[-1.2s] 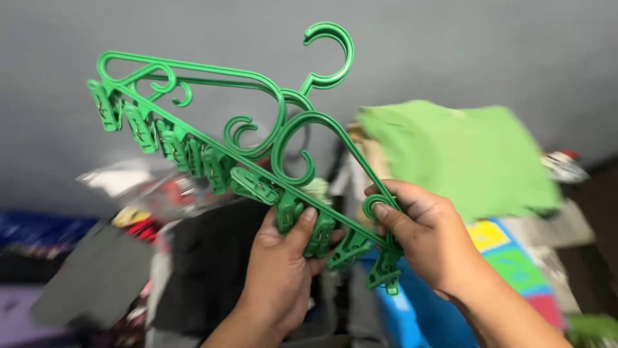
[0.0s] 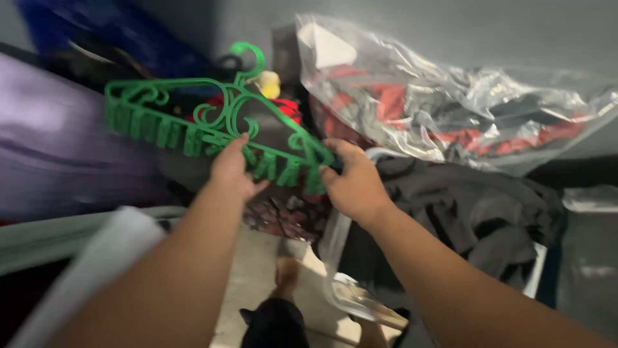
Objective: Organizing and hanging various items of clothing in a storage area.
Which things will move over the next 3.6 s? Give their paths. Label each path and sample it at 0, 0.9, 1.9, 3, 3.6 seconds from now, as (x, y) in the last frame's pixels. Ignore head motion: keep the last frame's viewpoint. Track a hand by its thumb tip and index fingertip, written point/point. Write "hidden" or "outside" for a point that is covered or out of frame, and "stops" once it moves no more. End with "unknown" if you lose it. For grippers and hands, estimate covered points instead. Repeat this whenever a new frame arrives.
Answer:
green plastic clip hangers: (222, 126) (224, 146) (179, 119) outside outside
left hand: (245, 137)/(252, 141) (261, 176)/(257, 183) (161, 150)/(161, 147) (119, 167)/(67, 158) (110, 148)/(76, 152)
right hand: (325, 170)/(328, 145) (366, 224)/(364, 203) (238, 141)/(234, 132) (161, 95)/(147, 78) (77, 81)/(74, 67)

